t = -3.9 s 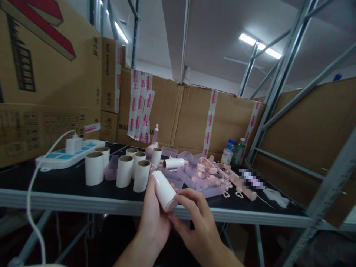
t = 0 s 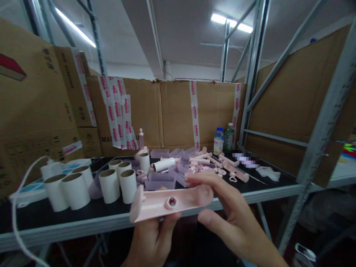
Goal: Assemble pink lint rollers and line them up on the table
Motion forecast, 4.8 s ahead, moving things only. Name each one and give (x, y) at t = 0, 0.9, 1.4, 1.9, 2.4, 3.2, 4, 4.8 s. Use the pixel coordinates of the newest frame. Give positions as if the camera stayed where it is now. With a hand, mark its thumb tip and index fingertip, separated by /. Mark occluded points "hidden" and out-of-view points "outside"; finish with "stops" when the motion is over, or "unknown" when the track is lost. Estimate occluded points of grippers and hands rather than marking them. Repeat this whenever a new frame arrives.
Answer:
pink roller frame: (171, 202) (172, 199) (173, 198) (171, 198) (172, 198) (171, 197) (164, 189) (163, 183)
translucent purple roller handle: hidden hidden hidden (167, 217) (168, 216) (167, 216) (159, 206) (154, 198)
left hand: (174, 209)/(180, 197) (191, 211)/(193, 189) (192, 214)/(193, 189) (187, 211)/(188, 199) (186, 214)/(185, 196) (196, 212)/(192, 187) (174, 196)/(174, 190) (170, 187)/(167, 190)
right hand: (194, 221)/(188, 185) (185, 206)/(197, 168) (186, 207)/(198, 167) (181, 213)/(197, 168) (187, 207)/(197, 168) (187, 206)/(195, 169) (216, 172)/(213, 151) (248, 163)/(250, 160)

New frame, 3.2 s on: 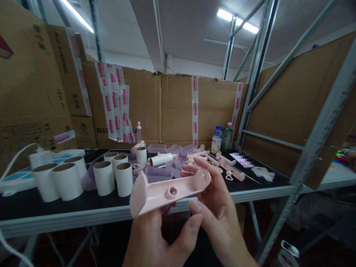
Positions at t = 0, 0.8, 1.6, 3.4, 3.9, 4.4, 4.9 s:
pink roller frame: (171, 191) (168, 182) (166, 176) hidden hidden (192, 225) (194, 221)
translucent purple roller handle: (166, 211) (157, 200) (152, 192) hidden hidden hidden hidden
clear-handled screwdriver: (246, 175) (246, 175) (248, 169) (244, 183) (241, 181) (234, 175) (234, 174)
left hand: (197, 207)/(193, 182) (173, 191)/(173, 184) (169, 182)/(165, 185) unknown
right hand: (189, 201)/(197, 163) (218, 168)/(216, 147) (245, 162)/(248, 159) (248, 184)/(236, 172) (246, 181)/(231, 165) (236, 180)/(222, 181) (236, 178)/(225, 184)

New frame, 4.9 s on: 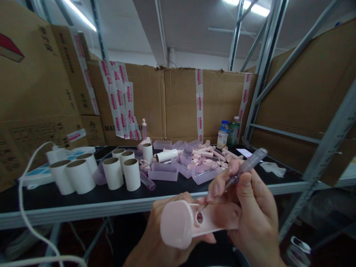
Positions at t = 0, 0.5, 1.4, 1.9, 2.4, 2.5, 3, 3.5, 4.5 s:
pink roller frame: (199, 219) (207, 230) (184, 176) (207, 147) (201, 151) stops
translucent purple roller handle: hidden hidden (171, 193) (169, 181) (164, 176) (165, 173) (180, 179) (194, 184) hidden
pink cap with heart loop: hidden hidden hidden hidden (186, 179) (193, 169) (207, 165) (201, 185) (330, 224)
clear-handled screwdriver: (242, 170) (247, 175) (215, 184) hidden hidden hidden hidden (259, 164) hidden
left hand: (216, 239)/(201, 244) (223, 257)/(207, 234) (188, 189)/(189, 189) (177, 176)/(180, 171) (169, 172)/(166, 169) (168, 170)/(163, 169) (180, 180)/(169, 182) (194, 192)/(200, 183) unknown
right hand: (244, 173)/(232, 180) (248, 181)/(235, 186) (190, 206)/(188, 188) (206, 156)/(211, 161) (225, 142)/(228, 142) (238, 146)/(241, 148) (244, 151)/(230, 155) (208, 173)/(201, 190) (348, 191)/(281, 210)

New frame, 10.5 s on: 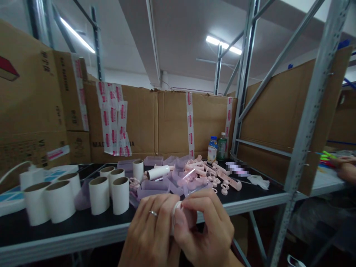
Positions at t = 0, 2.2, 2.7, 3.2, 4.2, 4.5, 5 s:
clear-handled screwdriver: (197, 190) (193, 172) hidden hidden hidden hidden hidden
pink roller frame: (185, 217) (173, 198) (191, 152) hidden hidden hidden hidden
white paper roll: (176, 215) (126, 207) (126, 193) (139, 200) (152, 223) (150, 227) (152, 229)
round pink end cap: hidden (109, 199) hidden hidden (170, 200) (170, 204) (179, 207)
left hand: (172, 218)/(180, 203) (137, 190)/(129, 192) (117, 178)/(126, 174) (141, 180)/(144, 183) (169, 208)/(171, 204) (169, 212)/(170, 206) (173, 216)/(173, 215)
right hand: (182, 213)/(182, 214) (175, 180)/(189, 198) (188, 153)/(193, 152) (184, 161)/(187, 159) (168, 229)/(169, 195) (166, 236)/(169, 199) (173, 243)/(180, 200)

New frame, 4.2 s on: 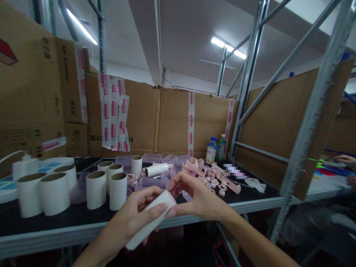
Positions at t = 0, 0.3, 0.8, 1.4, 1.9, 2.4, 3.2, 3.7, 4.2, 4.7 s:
white paper roll: (151, 220) (149, 223) (151, 226) (143, 202) (143, 198) (151, 187) (162, 185) (163, 186) (164, 187) (167, 187)
round pink end cap: (170, 197) (170, 202) (179, 205) (212, 168) hidden hidden hidden hidden hidden hidden
round pink end cap: hidden hidden hidden hidden hidden (166, 198) (178, 191) (180, 192) (181, 195) (183, 193)
left hand: (170, 205)/(170, 201) (170, 209)/(169, 204) (174, 213)/(172, 213) (154, 180)/(153, 172) (149, 180)/(149, 172) (142, 180)/(140, 182) (156, 179)/(151, 185) (159, 178)/(151, 183) (162, 178)/(151, 186) (163, 179)/(154, 185)
right hand: (168, 227)/(170, 192) (166, 233)/(169, 196) (172, 240)/(180, 198) (210, 166)/(211, 166) (209, 169)/(207, 166) (159, 219)/(161, 186) (174, 205)/(185, 201) (171, 206)/(184, 187) (172, 208)/(186, 193) (177, 204)/(188, 189)

